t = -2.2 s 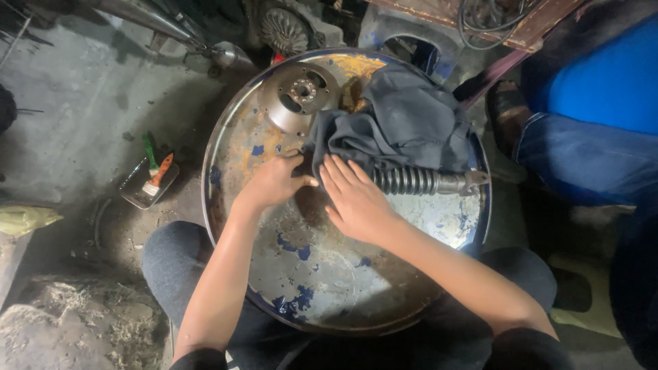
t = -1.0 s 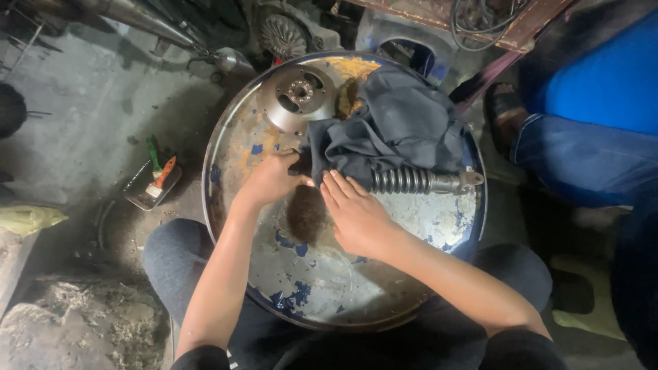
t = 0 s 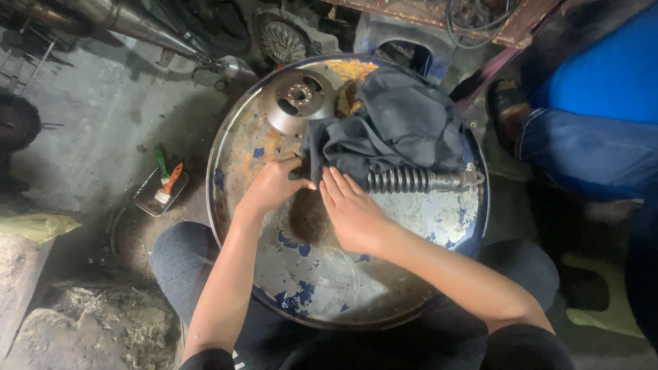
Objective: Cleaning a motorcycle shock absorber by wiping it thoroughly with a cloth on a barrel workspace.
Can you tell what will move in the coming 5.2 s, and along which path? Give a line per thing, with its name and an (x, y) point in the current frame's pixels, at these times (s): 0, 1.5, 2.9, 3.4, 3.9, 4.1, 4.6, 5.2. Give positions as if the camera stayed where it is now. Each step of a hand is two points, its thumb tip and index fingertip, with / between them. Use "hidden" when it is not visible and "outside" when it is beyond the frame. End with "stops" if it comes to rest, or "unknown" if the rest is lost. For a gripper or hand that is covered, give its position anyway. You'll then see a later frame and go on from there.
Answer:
black coil-spring shock absorber: (389, 180) (399, 210) (396, 210) stops
dark grey cloth: (393, 126) (395, 141) stops
left hand: (316, 186)/(304, 167) (327, 214)/(314, 196) (325, 213)/(316, 196) (326, 220)/(317, 196) stops
right hand: (341, 230)/(325, 186) (348, 235)/(351, 203) (351, 250)/(359, 206) (353, 207)/(362, 205) (339, 243)/(342, 198) (362, 246)/(360, 197) (355, 251)/(356, 201) (349, 257)/(357, 208)

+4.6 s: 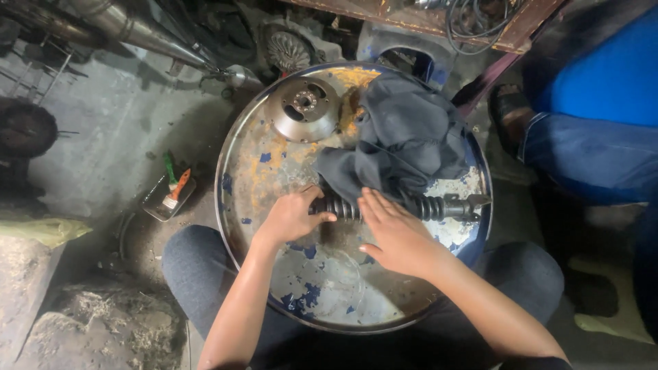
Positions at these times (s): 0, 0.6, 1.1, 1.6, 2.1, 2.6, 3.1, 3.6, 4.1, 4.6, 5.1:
right hand: (362, 253)/(361, 204) (356, 258)/(363, 210) (360, 265)/(363, 215) (343, 248)/(347, 201) (338, 257)/(347, 207) (334, 246)/(340, 202) (344, 256)/(351, 209) (342, 251)/(348, 204) (342, 247)/(346, 203) (345, 257)/(350, 210) (349, 235)/(355, 195)

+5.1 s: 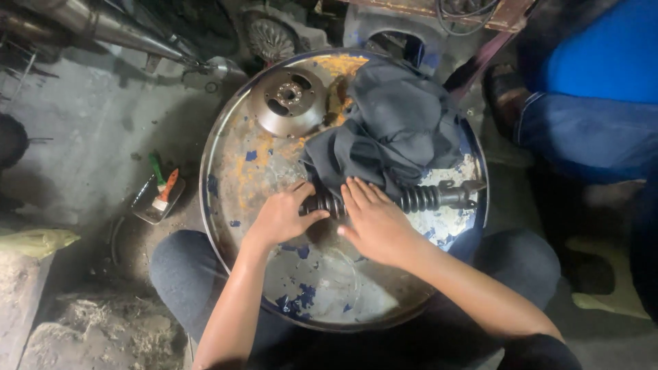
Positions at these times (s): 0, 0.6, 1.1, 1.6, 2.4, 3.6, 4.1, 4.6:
right hand: (340, 233)/(344, 191) (343, 243)/(341, 199) (345, 240)/(349, 203) (345, 228)/(342, 188) (329, 242)/(344, 203) (330, 232)/(340, 192) (334, 238)/(339, 192) (341, 236)/(340, 192)

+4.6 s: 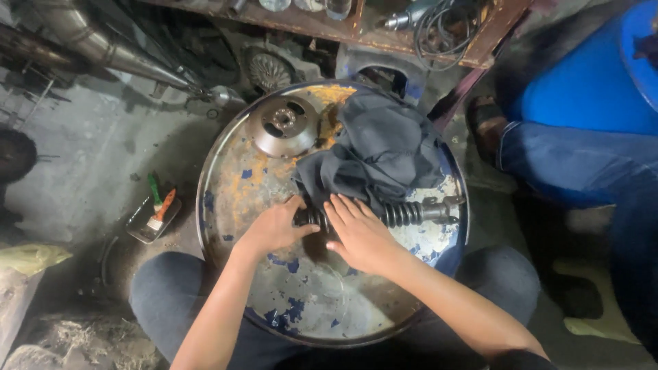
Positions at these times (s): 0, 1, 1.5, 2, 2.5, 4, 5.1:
left hand: (315, 230)/(302, 210) (319, 225)/(309, 196) (320, 223)/(311, 196) (319, 222)/(313, 196) (319, 221)/(317, 186) (319, 219)/(311, 192) (327, 221)/(309, 196)
right hand: (329, 248)/(328, 207) (334, 251)/(330, 206) (336, 247)/(329, 206) (323, 249)/(331, 204) (327, 240)/(334, 203) (331, 248)/(333, 204) (346, 256)/(337, 212)

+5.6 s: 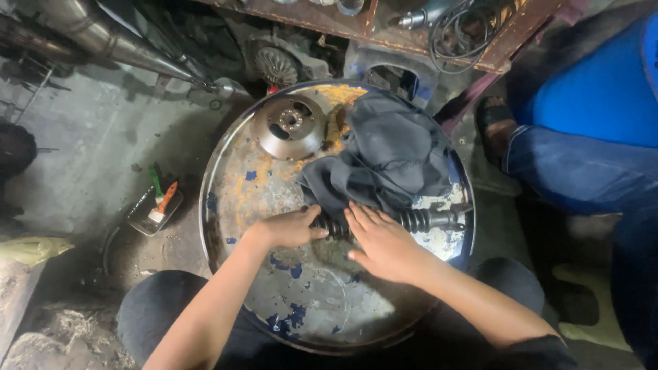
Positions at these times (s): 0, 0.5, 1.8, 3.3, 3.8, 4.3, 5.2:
right hand: (351, 258)/(347, 214) (341, 273)/(343, 228) (347, 264)/(354, 221) (350, 272)/(355, 227) (350, 264)/(355, 219) (350, 268)/(357, 225) (347, 274)/(354, 228)

